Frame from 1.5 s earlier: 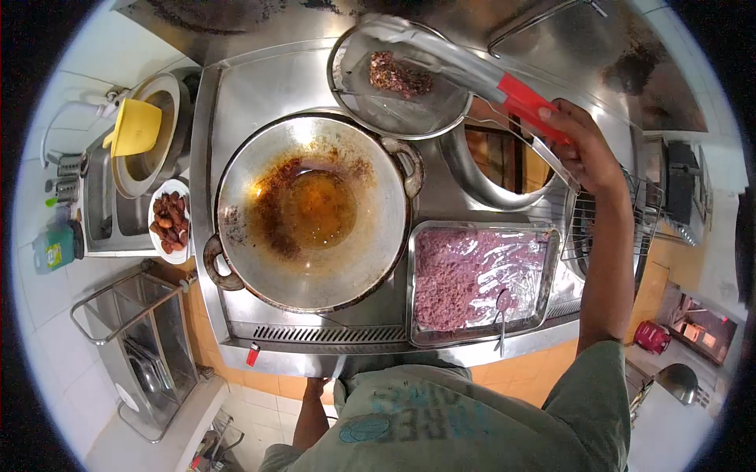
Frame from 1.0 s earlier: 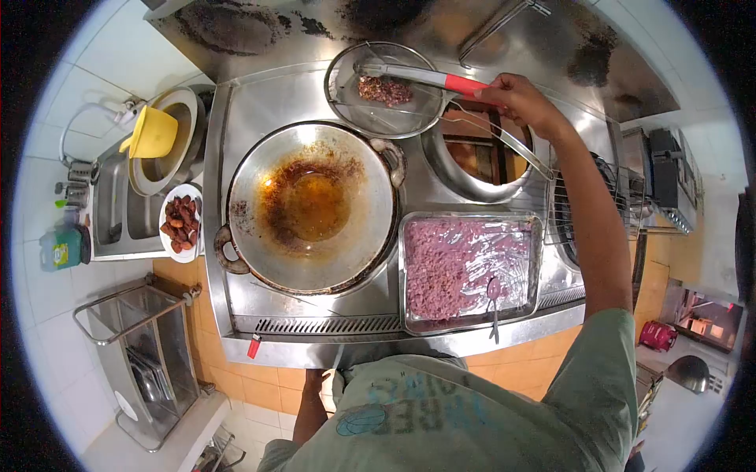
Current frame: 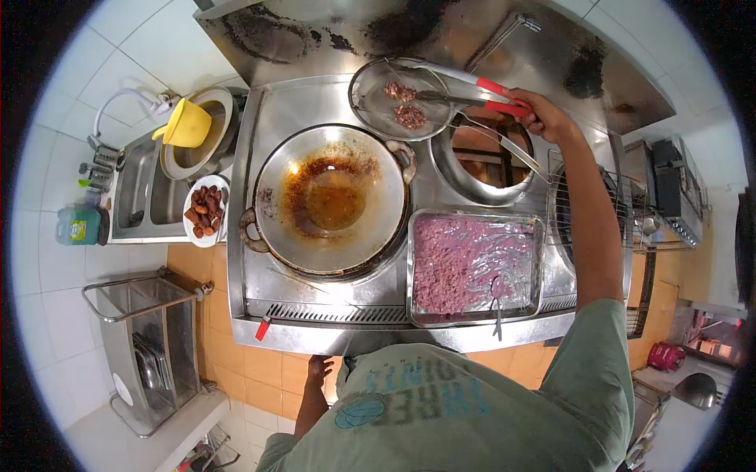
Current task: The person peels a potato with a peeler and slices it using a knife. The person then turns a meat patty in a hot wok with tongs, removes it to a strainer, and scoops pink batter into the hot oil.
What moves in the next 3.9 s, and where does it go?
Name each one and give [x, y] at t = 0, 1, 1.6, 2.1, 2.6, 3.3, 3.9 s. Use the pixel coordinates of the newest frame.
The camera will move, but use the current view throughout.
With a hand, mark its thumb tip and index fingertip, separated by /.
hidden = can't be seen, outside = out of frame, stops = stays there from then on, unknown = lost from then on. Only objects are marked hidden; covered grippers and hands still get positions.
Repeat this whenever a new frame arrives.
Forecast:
metal tongs with red handles: [463, 90] [541, 316] [557, 328] [562, 315] [572, 317] stops
metal spoon: [497, 303] [497, 303] [497, 303] [497, 303] [497, 303] [488, 310] [485, 276]
left hand: [321, 354]/[325, 351] [322, 349]/[326, 346] [373, 353]/[373, 348] [412, 374]/[419, 364] [422, 335]/[422, 328] [411, 324]/[408, 313] [411, 325]/[407, 315]
right hand: [506, 86]/[510, 104] [520, 364]/[533, 351] [553, 362]/[570, 353] [546, 354]/[567, 342] [519, 338]/[531, 322] [488, 330]/[488, 310] [501, 286]/[490, 272]

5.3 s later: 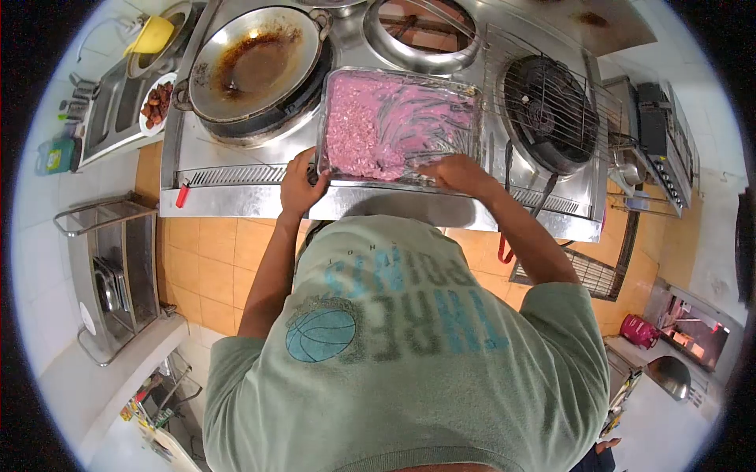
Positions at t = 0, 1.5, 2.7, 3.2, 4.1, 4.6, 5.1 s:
metal spoon: [406, 164] [419, 179] [407, 175] [415, 165] [414, 164] [398, 171] [409, 159]
right hand: [438, 177]/[417, 165] [437, 203]/[432, 188] [424, 190]/[417, 179] [430, 179]/[414, 166] [431, 180]/[416, 171] [417, 173]/[404, 171] [431, 168]/[416, 160]

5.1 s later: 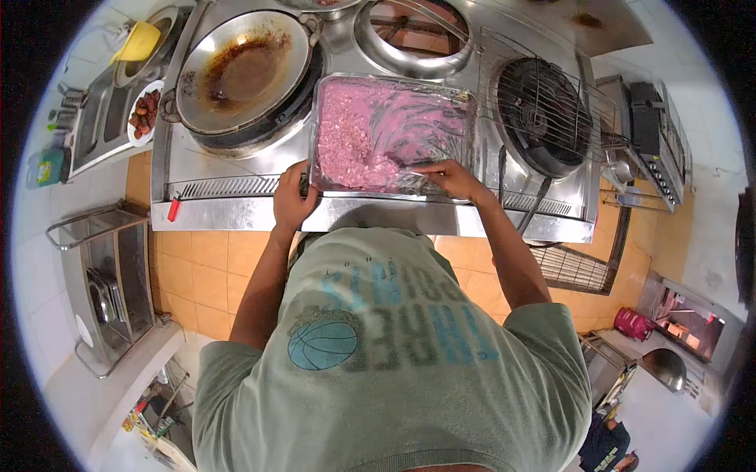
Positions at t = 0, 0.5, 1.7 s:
metal spoon: [403, 168] [297, 81] [247, 57]
right hand: [425, 178]/[410, 169] [327, 85]/[312, 80] [274, 58]/[257, 56]

